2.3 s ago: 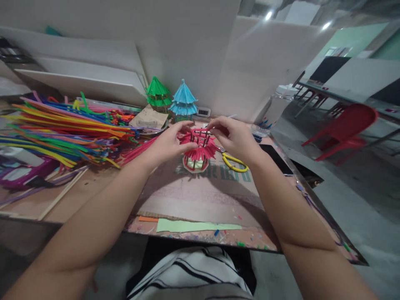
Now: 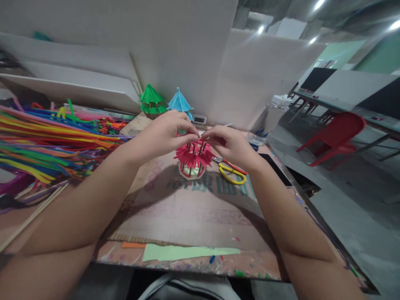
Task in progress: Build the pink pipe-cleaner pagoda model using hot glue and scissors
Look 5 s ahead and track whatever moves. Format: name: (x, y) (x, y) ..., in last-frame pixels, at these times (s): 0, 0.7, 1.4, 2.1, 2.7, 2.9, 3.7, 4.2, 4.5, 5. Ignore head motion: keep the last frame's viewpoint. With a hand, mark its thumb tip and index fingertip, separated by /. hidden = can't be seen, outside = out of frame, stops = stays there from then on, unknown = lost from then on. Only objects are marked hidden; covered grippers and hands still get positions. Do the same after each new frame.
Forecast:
left hand: (197, 137)/(196, 139) (201, 137)/(197, 140) (194, 136)/(194, 138) (188, 138)/(191, 142) (185, 139)/(192, 140) (186, 138)/(195, 136) (186, 139)/(192, 138) (187, 141)/(188, 141) (188, 142)/(189, 141) (190, 138)/(193, 140)

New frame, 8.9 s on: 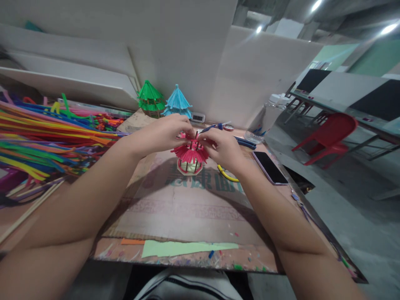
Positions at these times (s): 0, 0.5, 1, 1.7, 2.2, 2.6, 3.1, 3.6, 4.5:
pink pipe cleaner: (194, 140) (194, 140) (194, 139) (194, 139) (194, 139) (194, 139) (194, 139) (196, 136) (223, 126)
left hand: (189, 141)/(191, 141) (188, 137)/(192, 140) (191, 137)/(190, 140) (191, 138)/(190, 140) (191, 138)/(190, 140) (191, 139)/(190, 141) (191, 139)/(190, 141) (195, 136)/(198, 134) (226, 132)/(226, 128)
right hand: (201, 142)/(196, 143) (201, 141)/(196, 141) (201, 141)/(195, 142) (202, 141)/(196, 142) (203, 143)/(196, 143) (202, 143)/(196, 143) (201, 143)/(195, 144) (202, 138)/(199, 139) (225, 124)/(221, 128)

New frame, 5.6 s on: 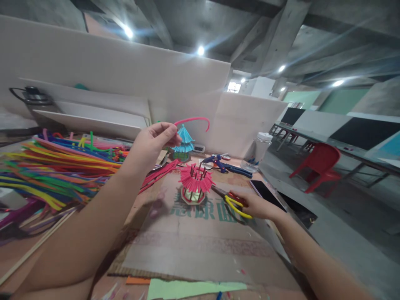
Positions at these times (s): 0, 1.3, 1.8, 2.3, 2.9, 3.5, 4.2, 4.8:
pink pipe cleaner: (194, 118) (217, 152) (220, 155) (220, 153) (219, 166) (216, 181) stops
yellow and orange scissors: (231, 200) (231, 185) (231, 186) (229, 186) (236, 180) (229, 195) stops
blue hot glue gun: (214, 161) (214, 161) (214, 161) (214, 161) (214, 161) (214, 161) (217, 154) (234, 150)
short pink pipe-cleaner piece: hidden hidden hidden hidden (202, 152) (191, 144) (190, 140) (191, 148)
left hand: (182, 126)/(176, 133) (209, 158)/(202, 161) (208, 164)/(204, 166) (209, 163)/(204, 165) (203, 155)/(204, 151) (192, 144)/(193, 141) (190, 143)/(190, 137) (190, 151)/(189, 147)
right hand: (237, 210)/(228, 195) (222, 194)/(209, 182) (222, 195)/(209, 179) (222, 193)/(209, 183) (225, 180)/(230, 177) (222, 179)/(222, 174) (216, 159)/(218, 159) (224, 157)/(224, 157)

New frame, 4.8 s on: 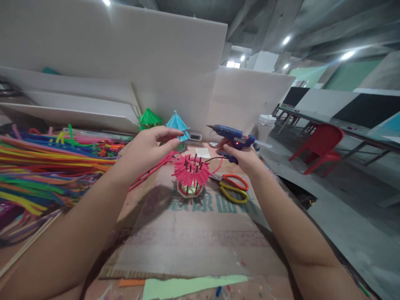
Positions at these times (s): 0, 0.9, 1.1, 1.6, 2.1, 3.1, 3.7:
blue hot glue gun: (231, 137) (219, 163) (217, 164) (216, 164) (217, 163) (220, 161) (223, 159)
short pink pipe-cleaner piece: (182, 137) (189, 159) stops
left hand: (180, 140)/(180, 136) (188, 159)/(189, 158) (188, 159)/(189, 159) stops
right hand: (222, 145)/(221, 145) (213, 165)/(222, 170) (213, 165)/(221, 168) (212, 166)/(213, 164) (212, 165)/(212, 162) (220, 161)/(217, 165) (220, 160)/(221, 166)

